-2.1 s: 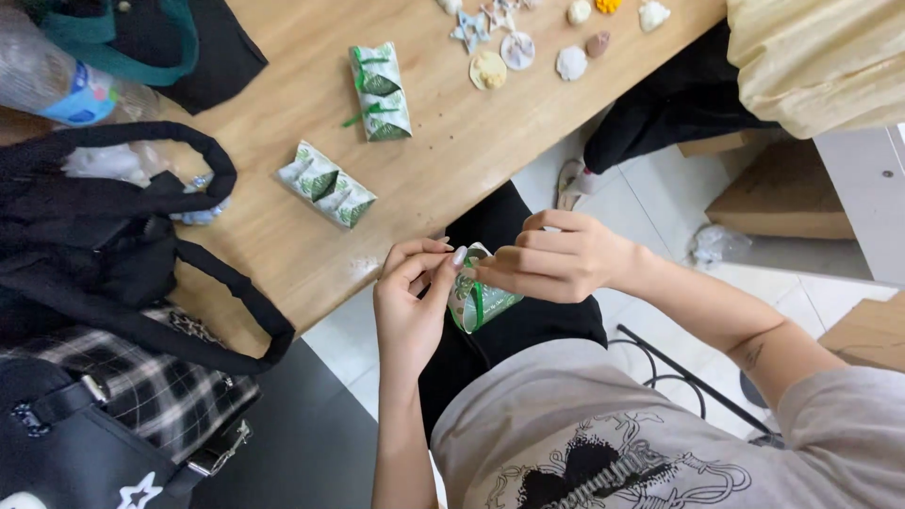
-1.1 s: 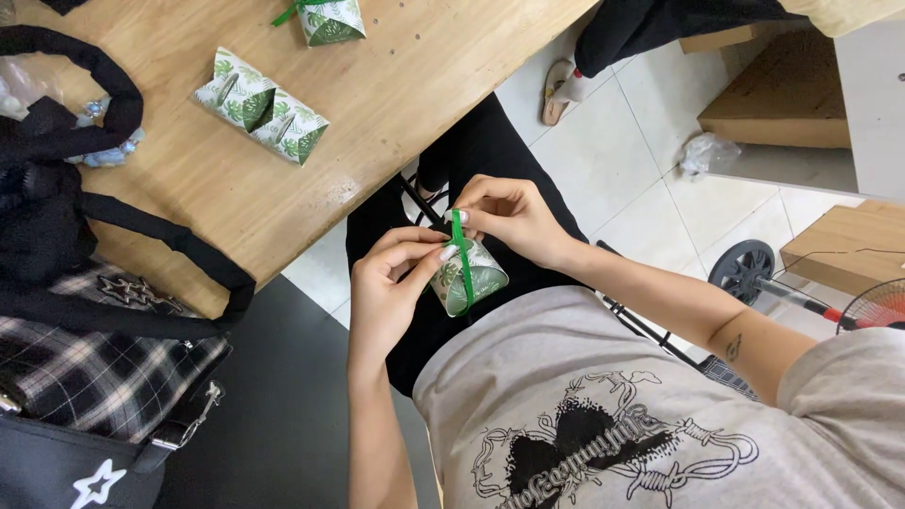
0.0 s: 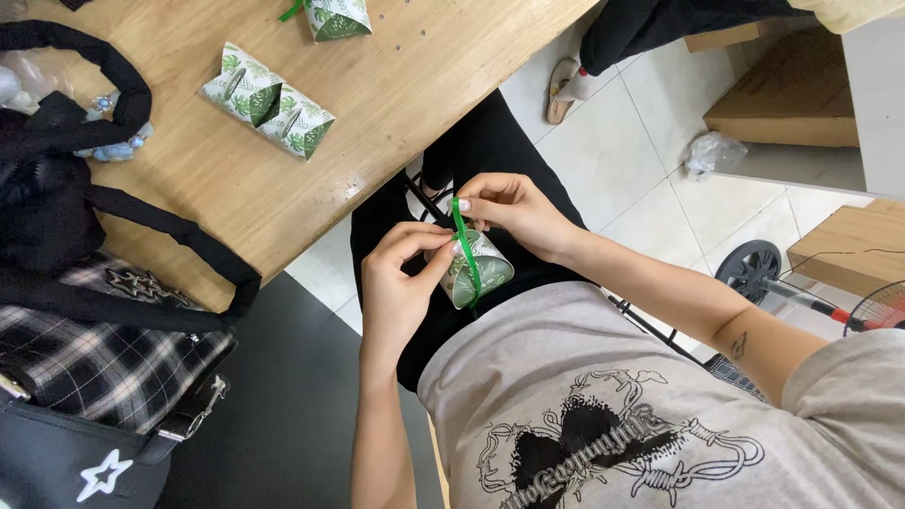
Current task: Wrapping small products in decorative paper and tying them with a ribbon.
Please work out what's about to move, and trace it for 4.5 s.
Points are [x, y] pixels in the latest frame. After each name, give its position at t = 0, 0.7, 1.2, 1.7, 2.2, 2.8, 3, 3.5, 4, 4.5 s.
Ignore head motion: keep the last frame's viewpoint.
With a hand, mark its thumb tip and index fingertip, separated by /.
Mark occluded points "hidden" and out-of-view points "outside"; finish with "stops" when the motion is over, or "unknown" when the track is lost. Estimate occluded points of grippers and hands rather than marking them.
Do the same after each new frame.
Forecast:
green ribbon: [464, 243] [457, 227] [440, 217] [453, 243] [454, 246] [454, 247] [455, 248] [457, 244] stops
left hand: [452, 245]/[449, 238] [453, 244]/[446, 223] [458, 234]/[448, 230] [457, 234]/[449, 234] [458, 233]/[450, 233] stops
right hand: [464, 205]/[458, 207] [454, 226]/[450, 231] [454, 214]/[452, 209] [551, 145]/[517, 188] [534, 160]/[506, 198] [537, 157]/[510, 197] [536, 158]/[511, 198] [538, 154]/[513, 195] [536, 160]/[510, 199] [529, 158]/[506, 196]

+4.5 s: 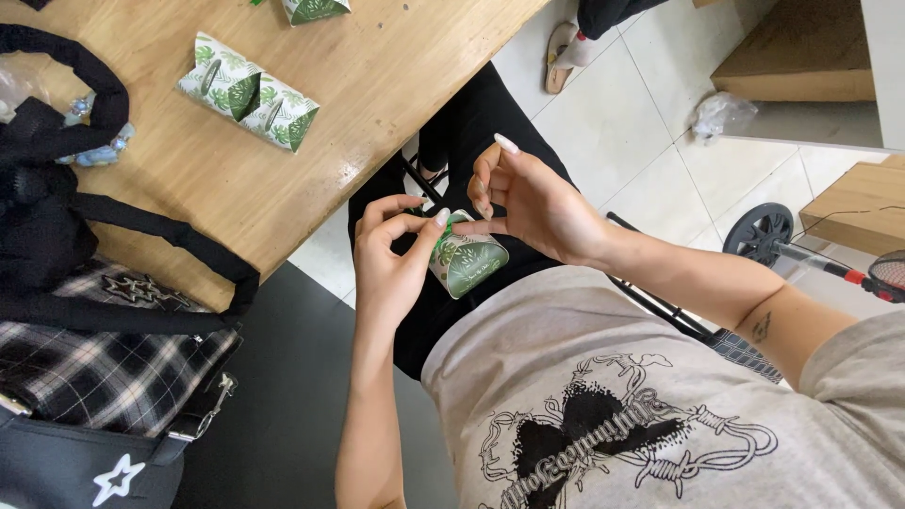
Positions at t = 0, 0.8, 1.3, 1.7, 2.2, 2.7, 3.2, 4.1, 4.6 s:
green ribbon: [447, 230] [441, 211] [455, 200] [443, 189] [443, 202] [442, 195] [463, 199] [435, 191] [440, 228]
left hand: [443, 219]/[435, 229] [442, 223]/[436, 227] [440, 220]/[436, 226] [440, 220]/[436, 227] [432, 220]/[430, 206] [446, 225]/[444, 209] [451, 227]/[442, 200] [447, 218]/[439, 213] [443, 219]/[430, 226]
right hand: [510, 144]/[490, 185] [455, 224]/[446, 208] [464, 195]/[453, 196] [449, 196]/[440, 199] [452, 206]/[444, 206] [452, 206]/[447, 208] [473, 182]/[472, 184] [451, 209]/[444, 207] [445, 188]/[445, 161]

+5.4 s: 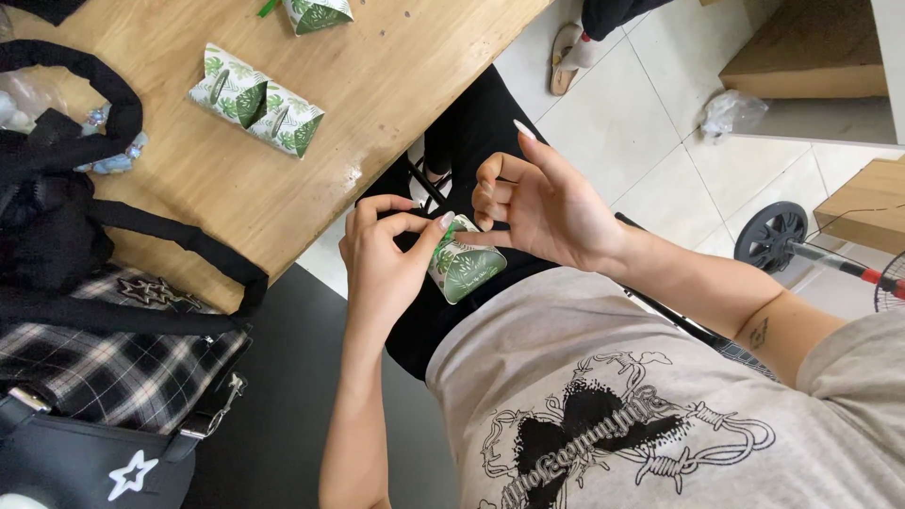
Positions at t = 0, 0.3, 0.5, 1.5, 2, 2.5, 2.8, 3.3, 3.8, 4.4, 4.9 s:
green ribbon: [447, 238] [450, 235] [449, 234] [441, 234] [441, 235] [428, 210] [425, 191] [449, 202] [428, 213] [423, 224] [426, 200]
right hand: [524, 128]/[497, 190] [533, 131]/[497, 190] [540, 130]/[499, 189] [521, 127]/[488, 178] [518, 122]/[490, 178] [481, 159]/[475, 180] [439, 218]/[434, 206] [462, 191]/[452, 191] [451, 206]/[441, 206] [440, 214]/[435, 214] [441, 218]/[433, 215]

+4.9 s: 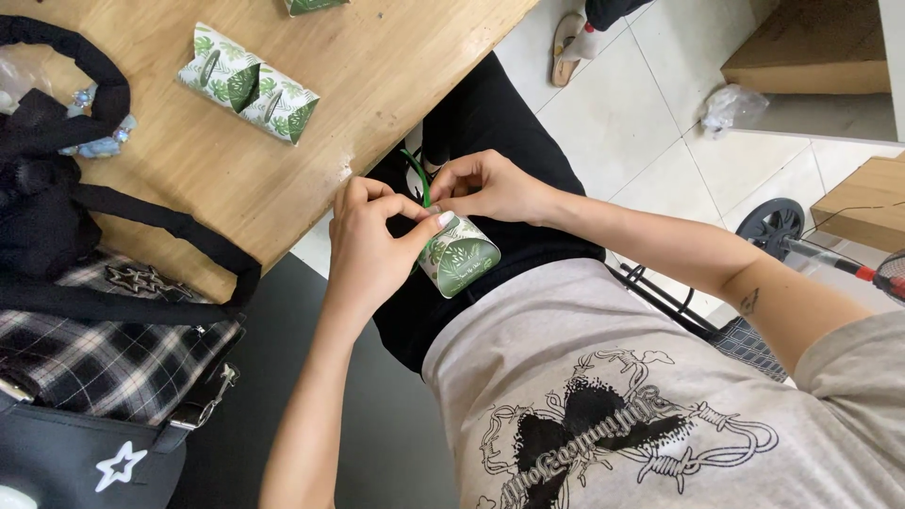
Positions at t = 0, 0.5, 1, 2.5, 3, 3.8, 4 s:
green ribbon: [424, 191] [417, 191] [428, 227] [431, 226] [429, 228] [444, 214] [444, 215]
right hand: [439, 209]/[432, 206] [440, 210]/[430, 201] [465, 187]/[462, 179] [470, 216]/[466, 210] [478, 234]/[448, 227] [465, 206]/[512, 189] [461, 204]/[511, 188]

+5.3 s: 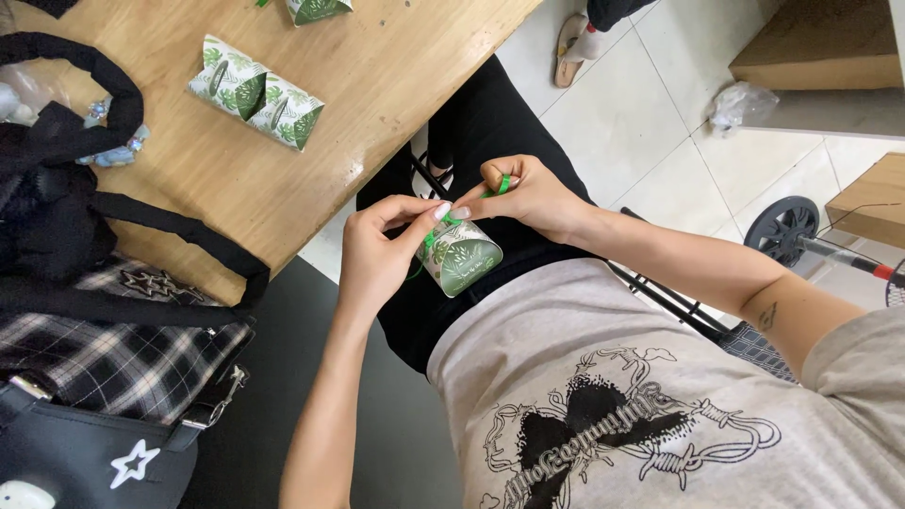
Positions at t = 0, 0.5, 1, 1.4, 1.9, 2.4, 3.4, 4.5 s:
green ribbon: [451, 218] [458, 214] [460, 206] [465, 204] [457, 210] [454, 210] [431, 188] [417, 246]
left hand: [439, 211]/[441, 204] [443, 212]/[443, 203] [441, 215]/[442, 208] [442, 214]/[446, 208] [449, 223]/[452, 210] [437, 229]/[441, 215] [444, 230]/[447, 220] [432, 222]/[429, 218]
right hand: [469, 209]/[515, 188] [471, 195]/[514, 181] [475, 195]/[523, 155] [477, 186]/[524, 147] [467, 192]/[505, 160] [471, 188]/[506, 155] [428, 203]/[448, 166] [413, 206]/[406, 183]

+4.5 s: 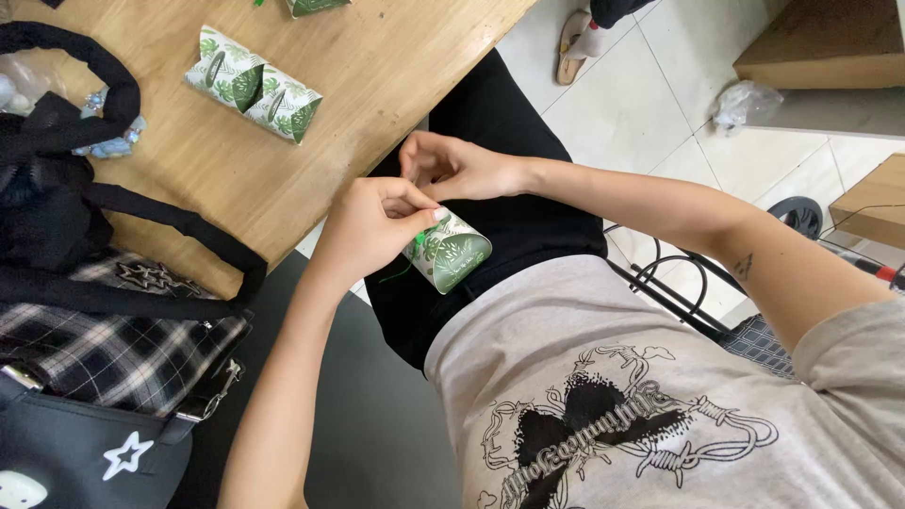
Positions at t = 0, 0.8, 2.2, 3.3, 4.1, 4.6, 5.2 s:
green ribbon: [420, 238] [418, 234] [432, 227] [445, 214] [461, 222] [448, 224] [448, 232]
left hand: [436, 213]/[433, 210] [425, 211]/[426, 213] [433, 212]/[432, 210] [425, 219]/[431, 197] [449, 254]/[450, 229] [458, 254]/[464, 225] [464, 251]/[465, 236]
right hand: [417, 197]/[411, 174] [449, 237]/[435, 216] [471, 230]/[477, 225] [469, 217]/[469, 215] [473, 238]/[473, 230] [478, 243]/[475, 235] [431, 175]/[413, 182]

